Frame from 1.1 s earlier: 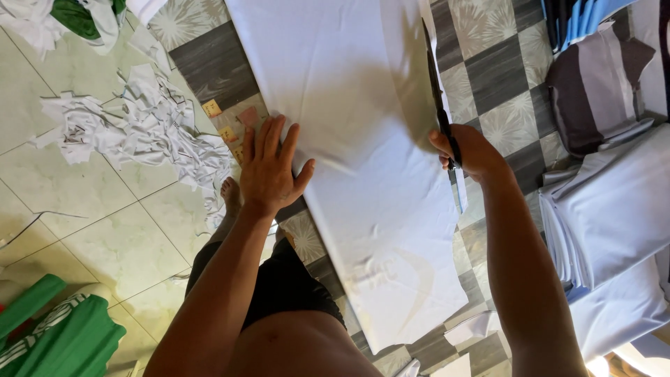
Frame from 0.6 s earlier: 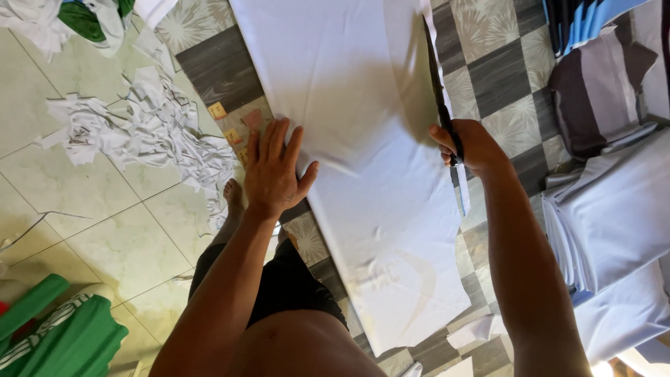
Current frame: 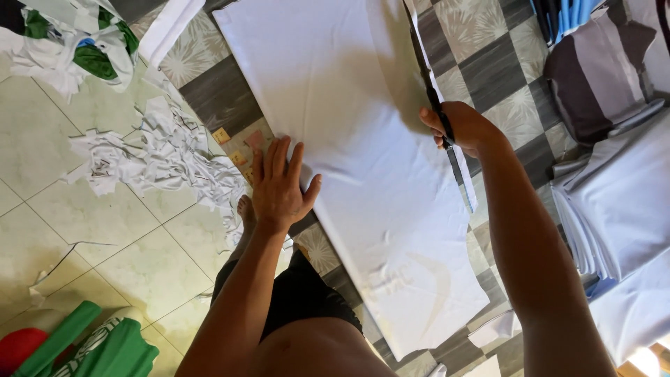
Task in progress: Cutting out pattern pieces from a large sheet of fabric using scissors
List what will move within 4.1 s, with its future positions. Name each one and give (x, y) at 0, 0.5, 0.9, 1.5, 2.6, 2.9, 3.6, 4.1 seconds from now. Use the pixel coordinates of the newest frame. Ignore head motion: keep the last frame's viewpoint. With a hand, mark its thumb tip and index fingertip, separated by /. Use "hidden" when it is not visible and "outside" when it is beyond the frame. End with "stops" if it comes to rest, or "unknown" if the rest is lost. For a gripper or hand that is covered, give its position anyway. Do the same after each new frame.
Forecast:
black-handled fabric scissors: (431, 92) (426, 81) (424, 72) (420, 58) (414, 30) (413, 23) (409, 16) (408, 4)
right hand: (414, 107)/(434, 126) (411, 98)/(434, 116) (407, 88)/(430, 109) (401, 69)/(426, 91) (396, 43)/(422, 63) (395, 39)/(422, 56) (387, 30)/(416, 49) (387, 20)/(416, 47)

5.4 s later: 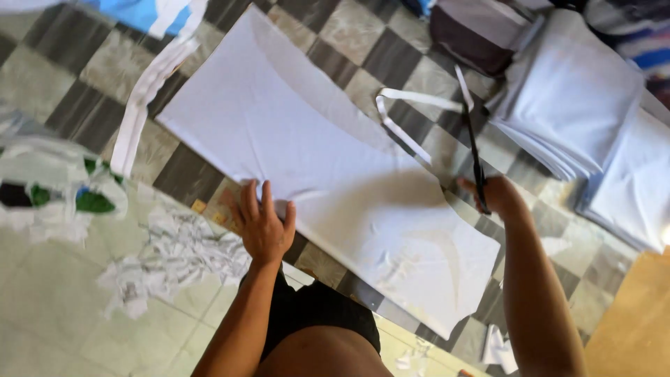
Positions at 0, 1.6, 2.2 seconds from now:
black-handled fabric scissors: (472, 145) (352, 350) (352, 355)
white fabric shirt panel with faint print: (330, 176) (358, 196) (375, 212)
left hand: (292, 202)/(267, 183) (212, 125)/(214, 122) (301, 231)/(310, 227)
right hand: (457, 179)/(477, 201) (343, 366)/(335, 369) (342, 360)/(342, 349)

